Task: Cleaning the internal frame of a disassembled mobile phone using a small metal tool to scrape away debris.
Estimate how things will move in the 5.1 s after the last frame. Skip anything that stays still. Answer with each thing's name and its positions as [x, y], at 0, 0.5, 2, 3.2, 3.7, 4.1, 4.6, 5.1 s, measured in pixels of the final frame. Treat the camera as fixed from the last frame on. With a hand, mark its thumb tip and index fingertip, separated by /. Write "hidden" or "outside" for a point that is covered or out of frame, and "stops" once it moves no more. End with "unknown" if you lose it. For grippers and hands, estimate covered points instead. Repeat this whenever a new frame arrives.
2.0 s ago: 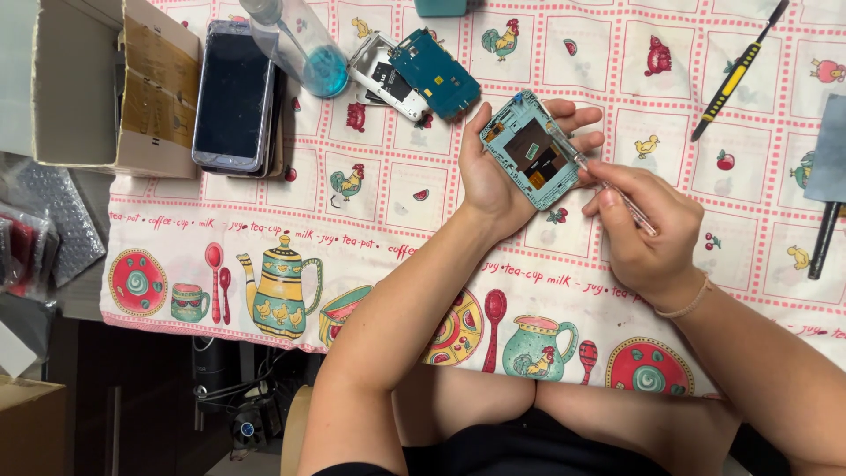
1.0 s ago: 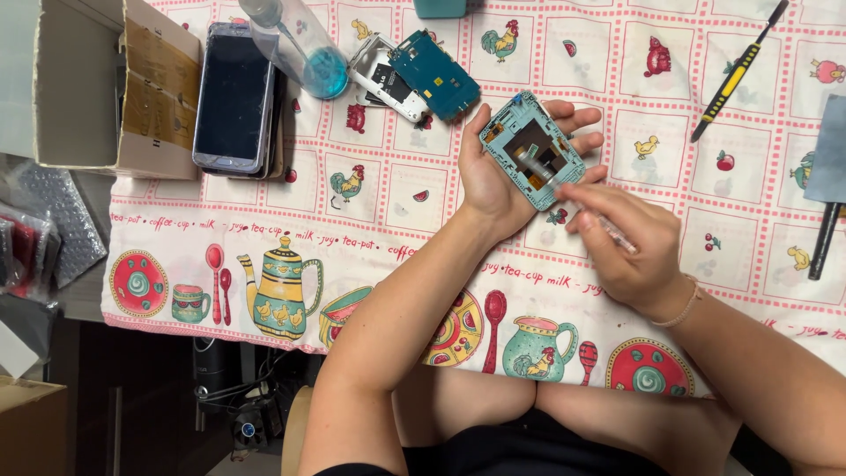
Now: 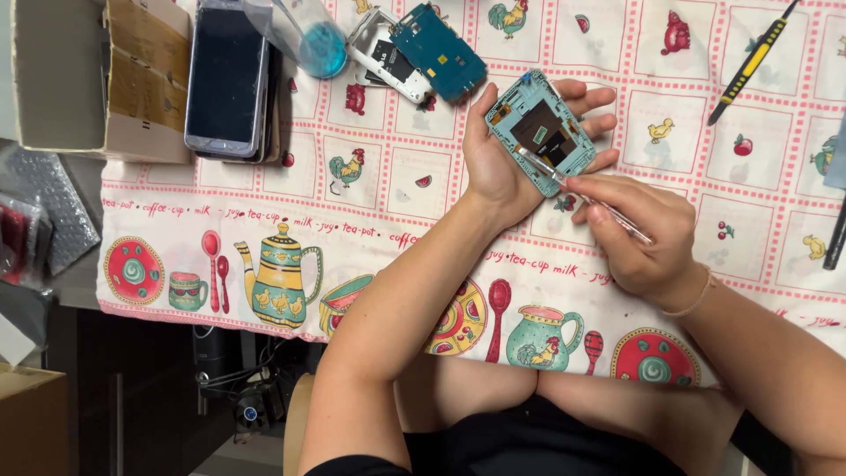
thin metal-tipped tool with clear handle: [583, 194] [614, 167] [587, 199] [623, 171] [606, 182] [594, 193] [590, 202] [606, 192]
right hand: [595, 203]/[575, 186] [625, 174]/[607, 154] [599, 209]/[576, 189] [628, 173]/[612, 154] [614, 186]/[598, 169] [604, 201]/[585, 181] [599, 208]/[576, 193] [615, 197]/[592, 182]

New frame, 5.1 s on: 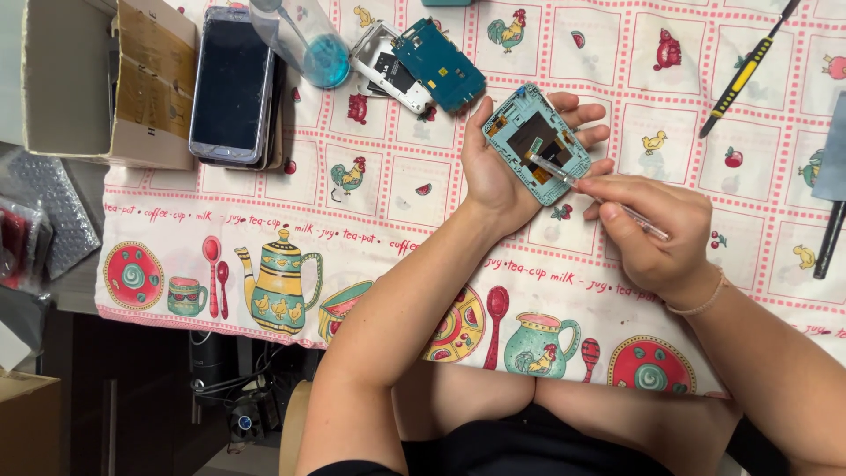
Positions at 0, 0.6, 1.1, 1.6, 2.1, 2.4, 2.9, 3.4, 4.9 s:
thin metal-tipped tool with clear handle: [599, 197] [620, 180] [603, 185] [587, 200] [585, 210] [589, 210] [598, 191] [614, 175] [584, 210]
right hand: [607, 201]/[586, 187] [623, 179]/[607, 162] [611, 191]/[592, 177] [599, 207]/[576, 191] [595, 216]/[571, 202] [600, 215]/[574, 201] [606, 196]/[585, 182] [627, 180]/[605, 166] [595, 217]/[572, 200]

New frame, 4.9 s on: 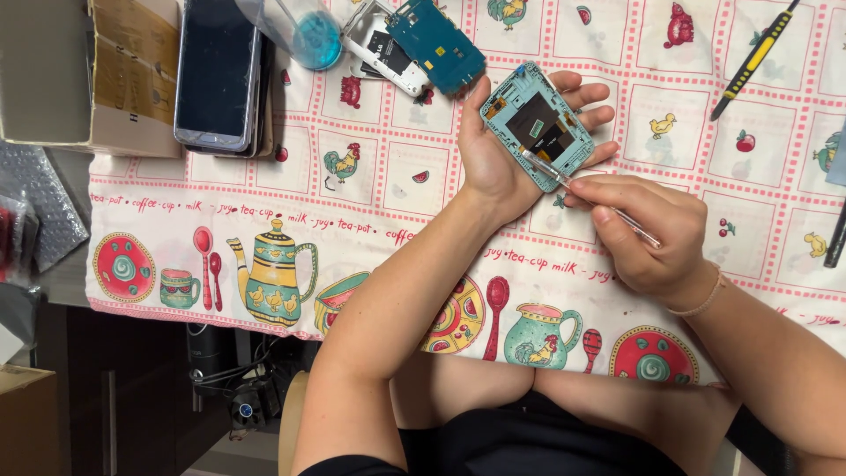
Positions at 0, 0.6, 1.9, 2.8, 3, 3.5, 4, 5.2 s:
thin metal-tipped tool with clear handle: [590, 198] [594, 203] [626, 166] [610, 178] [593, 191] [586, 202] [619, 174] [595, 197]
left hand: [487, 79]/[575, 82] [469, 77]/[570, 86] stops
right hand: [601, 207]/[577, 188] [588, 207]/[575, 195] [622, 167]/[617, 151] [610, 178]/[600, 165] [594, 196]/[582, 182] [588, 203]/[572, 194] [622, 174]/[610, 163] [597, 200]/[583, 187]

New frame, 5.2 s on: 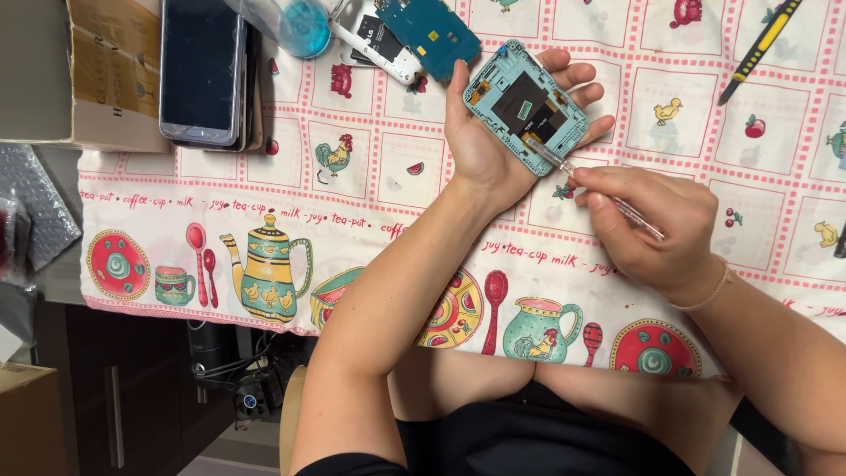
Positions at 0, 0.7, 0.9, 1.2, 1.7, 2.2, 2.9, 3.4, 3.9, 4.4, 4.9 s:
thin metal-tipped tool with clear handle: [595, 188] [612, 178] [623, 157] [619, 159] [624, 164] [592, 195] [606, 195] [636, 155] [633, 163] [603, 194] [610, 201]
right hand: [597, 191]/[583, 177] [614, 177]/[598, 168] [629, 161]/[618, 149] [624, 161]/[611, 149] [631, 166]/[614, 154] [592, 196]/[579, 184] [605, 193]/[588, 186] [637, 155]/[628, 146] [636, 162]/[625, 151] [602, 193]/[586, 188] [606, 197]/[589, 191]

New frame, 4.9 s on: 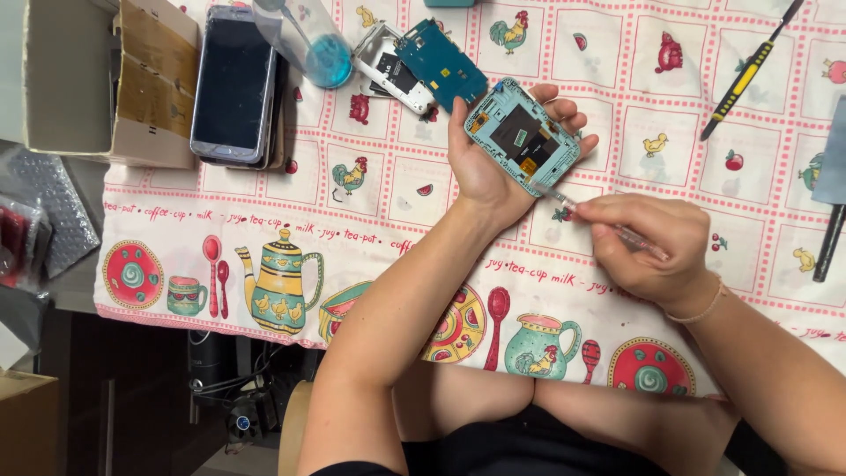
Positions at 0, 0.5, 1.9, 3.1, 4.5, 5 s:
thin metal-tipped tool with clear handle: [603, 223] [630, 193] [608, 212] [634, 190] [615, 226] [637, 198]
left hand: [459, 95]/[550, 93] [460, 94]/[553, 93] [461, 97]/[552, 94] [441, 98]/[551, 92] stops
right hand: [599, 220]/[584, 214] [627, 187]/[613, 182] [609, 209]/[594, 205] [637, 189]/[625, 179] [613, 219]/[594, 215] [636, 192]/[623, 185]

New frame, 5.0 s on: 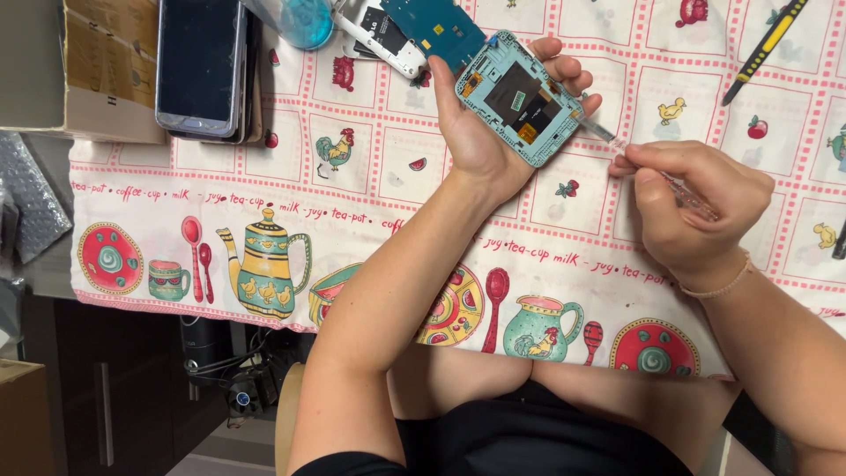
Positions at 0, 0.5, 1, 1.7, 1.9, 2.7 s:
light blue phone frame: [518, 99] [518, 98] [518, 96] [517, 98] [518, 100] [544, 100]
thin metal-tipped tool with clear handle: [646, 168] [637, 176] [627, 192] [603, 206] [599, 204] [735, 149]
left hand: [433, 56]/[555, 47] [432, 55]/[551, 47] [431, 56]/[550, 45] [429, 53]/[547, 46] [427, 55]/[548, 49] [469, 51]/[596, 37]
right hand: [648, 162]/[633, 154] [639, 172]/[624, 166] [630, 189]/[615, 185] [604, 205]/[586, 202] [602, 207]/[584, 200] outside

